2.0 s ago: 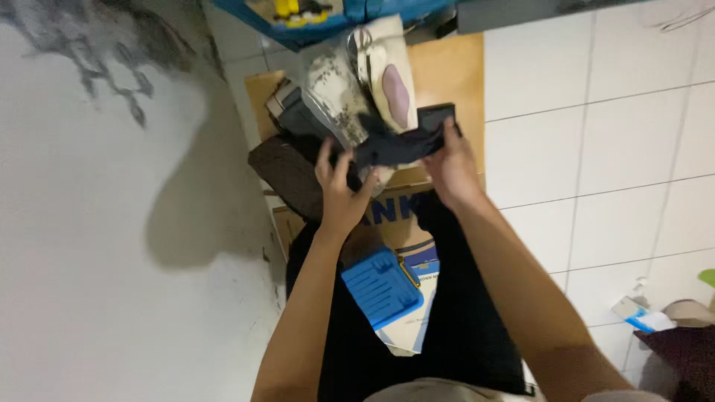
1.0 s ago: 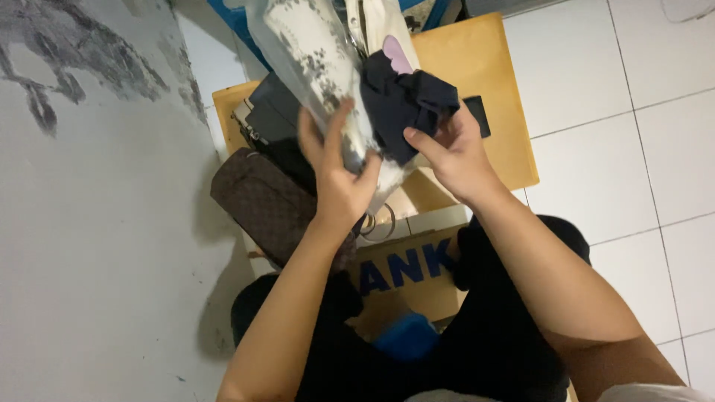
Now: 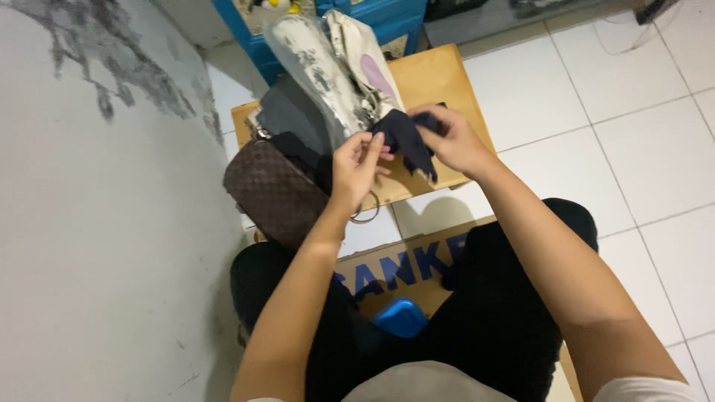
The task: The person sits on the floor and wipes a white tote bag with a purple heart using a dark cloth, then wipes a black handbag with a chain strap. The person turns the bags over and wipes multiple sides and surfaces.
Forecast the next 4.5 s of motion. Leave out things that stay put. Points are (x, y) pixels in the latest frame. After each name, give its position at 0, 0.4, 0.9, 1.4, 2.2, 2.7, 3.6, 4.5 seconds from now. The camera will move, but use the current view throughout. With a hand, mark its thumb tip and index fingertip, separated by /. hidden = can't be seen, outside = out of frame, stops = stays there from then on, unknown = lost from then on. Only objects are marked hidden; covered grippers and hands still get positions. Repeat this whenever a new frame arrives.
dark cloth: (408, 138) (435, 134) (468, 137) (397, 115) (445, 71) (387, 72) (391, 128) (480, 119)
white tote bag with purple heart: (366, 67) (366, 67) (366, 67) (367, 81) (406, 63) (366, 68) (404, 78) (425, 121)
floral handbag in clear plastic: (315, 76) (315, 76) (315, 76) (316, 88) (247, 93) (277, 122) stops
left hand: (379, 137)/(383, 143) (415, 150)/(409, 137) (410, 132)/(416, 117) (364, 143)/(340, 115) (244, 160)/(233, 156) (289, 185)/(272, 189) (315, 130)/(341, 110) (402, 146)/(389, 122)
right hand: (411, 128)/(404, 111) (444, 138)/(446, 117) (461, 126)/(462, 124) (399, 156)/(397, 106) (427, 79)/(434, 58) (379, 86)/(385, 57) (397, 193)/(387, 151) (488, 106)/(487, 101)

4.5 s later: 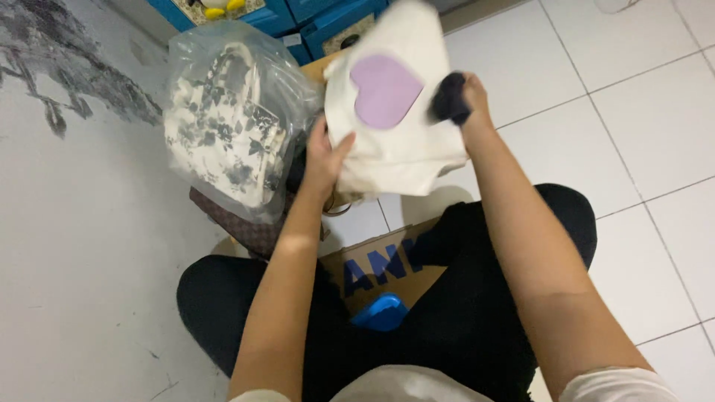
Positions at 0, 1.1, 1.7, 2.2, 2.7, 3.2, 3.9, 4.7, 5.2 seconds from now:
dark cloth: (450, 98) (378, 112) (372, 118) stops
white tote bag with purple heart: (391, 106) (399, 91) (394, 98) stops
floral handbag in clear plastic: (232, 123) (232, 123) (240, 131) (221, 149) (175, 171) (196, 182) hidden hidden hidden
brown checkered bag: (244, 227) (244, 227) (280, 231) (227, 250) (170, 273) (234, 263) (234, 263) (234, 263) hidden
grey handbag: (252, 135) (252, 135) (252, 135) (252, 135) (252, 135) (270, 146) (137, 192) (136, 195) (114, 208)
small cream handbag: hidden hidden hidden hidden (226, 134) (191, 151) (143, 174) (163, 177) (123, 188)
black handbag with chain strap: (307, 174) (307, 174) (307, 174) (307, 174) (307, 174) (307, 174) (307, 174) (205, 156) (143, 177)
smaller black handbag: hidden hidden hidden hidden hidden hidden hidden (245, 150) (240, 166)
left hand: (355, 136)/(344, 112) (361, 156)/(358, 147) (250, 209)/(232, 219) (144, 199)/(151, 227) (245, 179)/(170, 157) (231, 204)/(197, 193) (172, 203)/(143, 196) (197, 208)/(167, 204) (222, 200)/(202, 189)
right hand: (458, 83)/(456, 78) (375, 135)/(381, 96) (259, 126)/(291, 81) (243, 174)/(275, 119) (251, 220)/(229, 170) (239, 173)/(278, 130) (181, 214)/(161, 180) (229, 192)/(232, 154) (234, 199)/(223, 159)

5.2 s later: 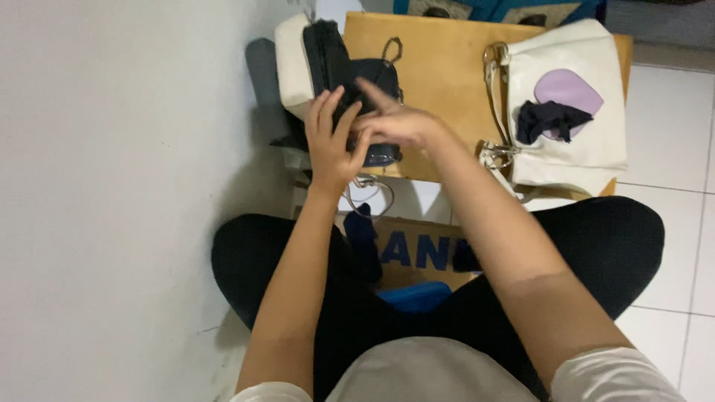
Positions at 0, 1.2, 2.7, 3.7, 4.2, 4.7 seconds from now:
dark cloth: (550, 119) (550, 119) (549, 119) (621, 69) (567, 126) (604, 95)
white tote bag with purple heart: (566, 108) (566, 108) (566, 108) (576, 50) (487, 127) (490, 130)
small cream handbag: (294, 65) (322, 90) stops
black handbag with chain strap: (326, 65) (416, 45) (270, 73) stops
smaller black handbag: (378, 95) (450, 40) hidden hidden hidden hidden
black wallet: hidden hidden hidden (629, 121) (623, 100) (619, 85)
left hand: (369, 126)/(359, 105) (390, 103)/(383, 70) (525, 125)/(516, 89) (585, 21)/(585, 4) (457, 131)/(437, 85) (441, 154)/(456, 103)
right hand: (358, 126)/(360, 78) (412, 69)/(422, 60) (548, 115)/(552, 92) (634, 70)/(629, 92) (538, 151)/(575, 110) (587, 97)/(640, 92)

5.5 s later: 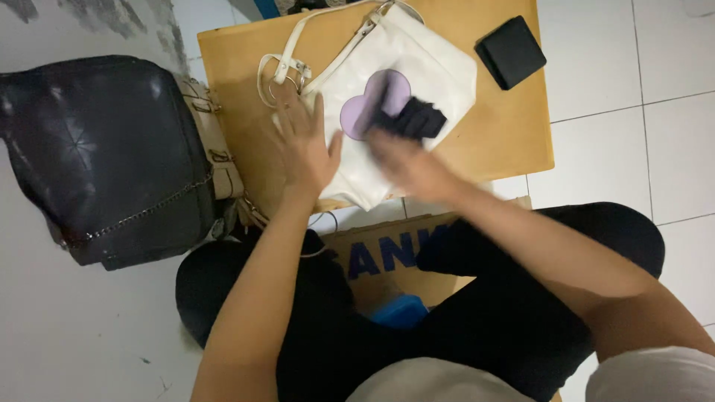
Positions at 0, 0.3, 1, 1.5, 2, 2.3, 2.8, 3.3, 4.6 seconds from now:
dark cloth: (407, 116) (376, 118) (414, 98) (426, 123) (440, 109) (413, 123) (372, 134) (347, 155) (355, 86)
white tote bag with purple heart: (380, 106) (376, 113) (376, 113) (379, 113) (382, 111) (380, 112) (383, 114) (378, 115) (378, 133)
left hand: (340, 132)/(319, 93) (334, 146)/(315, 113) (337, 144)/(317, 110) (339, 134)/(341, 108) (377, 149)/(361, 111) (368, 151)/(360, 113) (343, 149)/(357, 118) (326, 148)/(304, 106) (311, 151)/(290, 141)
right hand: (380, 166)/(368, 138) (372, 145)/(356, 114) (407, 118)/(402, 109) (402, 140)/(398, 122) (401, 122)/(404, 122) (389, 154)/(381, 143) (372, 180)/(357, 168) (346, 188)/(330, 181) (360, 86)/(367, 92)

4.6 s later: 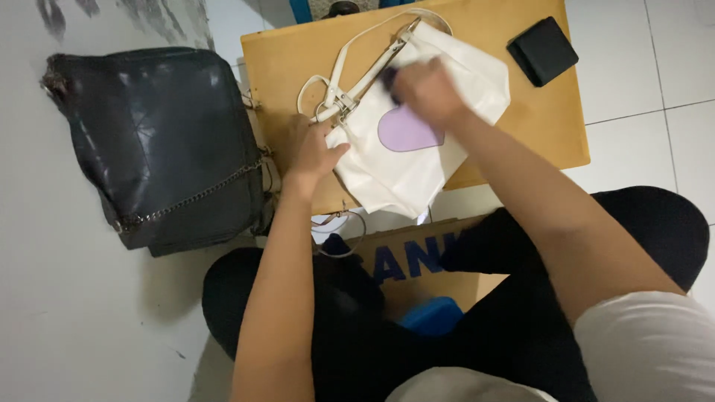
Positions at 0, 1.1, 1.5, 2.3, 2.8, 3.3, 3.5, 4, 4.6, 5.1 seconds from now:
dark cloth: (392, 82) (461, 26) (482, 118) (481, 133) (452, 212) (469, 96) (439, 213) (438, 92) (391, 124) (403, 88)
white tote bag with purple heart: (416, 125) (410, 122) (402, 155) (394, 134) (386, 137) (388, 144) (389, 149) (423, 123) (435, 113) (438, 118)
left hand: (350, 143)/(329, 135) (342, 149)/(325, 131) (339, 115)/(326, 84) (457, 110)/(447, 78) (423, 110)/(425, 78) (423, 157)/(412, 119) (355, 169)/(310, 139) (360, 143)/(352, 127) (370, 147)/(351, 135) (346, 133)/(348, 141)
right hand: (397, 81)/(403, 88) (464, 45)/(476, 35) (476, 113)/(484, 121) (493, 147)/(499, 153) (465, 216)/(474, 216) (464, 138)/(457, 102) (448, 216)/(442, 222) (441, 123)/(425, 105) (410, 158)/(386, 124) (414, 120)/(412, 85)

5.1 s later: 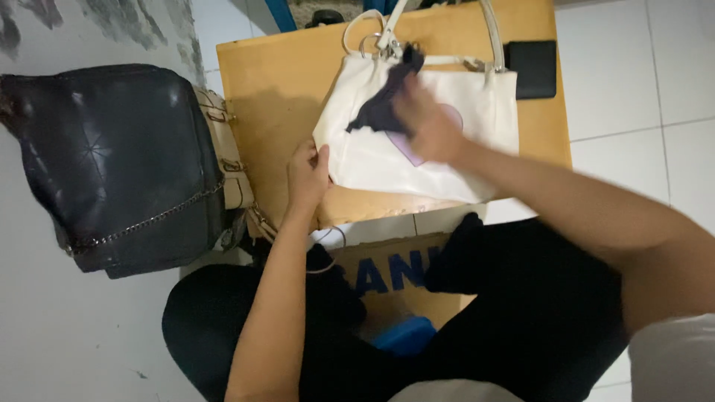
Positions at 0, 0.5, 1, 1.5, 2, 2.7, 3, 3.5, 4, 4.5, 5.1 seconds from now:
dark cloth: (385, 100) (357, 159) (333, 132) (341, 130) (502, 2) (417, 126) (421, 89) (336, 161) (369, 75) (387, 93) outside
white tote bag with purple heart: (422, 132) (410, 88) (408, 102) (404, 107) (386, 93) (346, 119) (357, 126) (290, 97) (304, 107) (314, 112) (383, 91)
left hand: (324, 147)/(327, 154) (322, 150)/(324, 160) (318, 153)/(322, 156) (329, 155)/(324, 152) (360, 79)/(344, 85) (386, 143)/(392, 107) (331, 144)/(325, 116) (283, 142)/(261, 130) (291, 118)/(263, 101) (296, 117)/(272, 95) (387, 170)/(404, 144)
right hand: (396, 134)/(395, 98) (385, 152)/(357, 136) (337, 169)/(312, 148) (351, 168)/(327, 139) outside (400, 144)/(404, 104) (415, 113)/(426, 68) (351, 165)/(332, 146) (376, 97)/(366, 76) (387, 107)/(378, 88) (449, 32)/outside

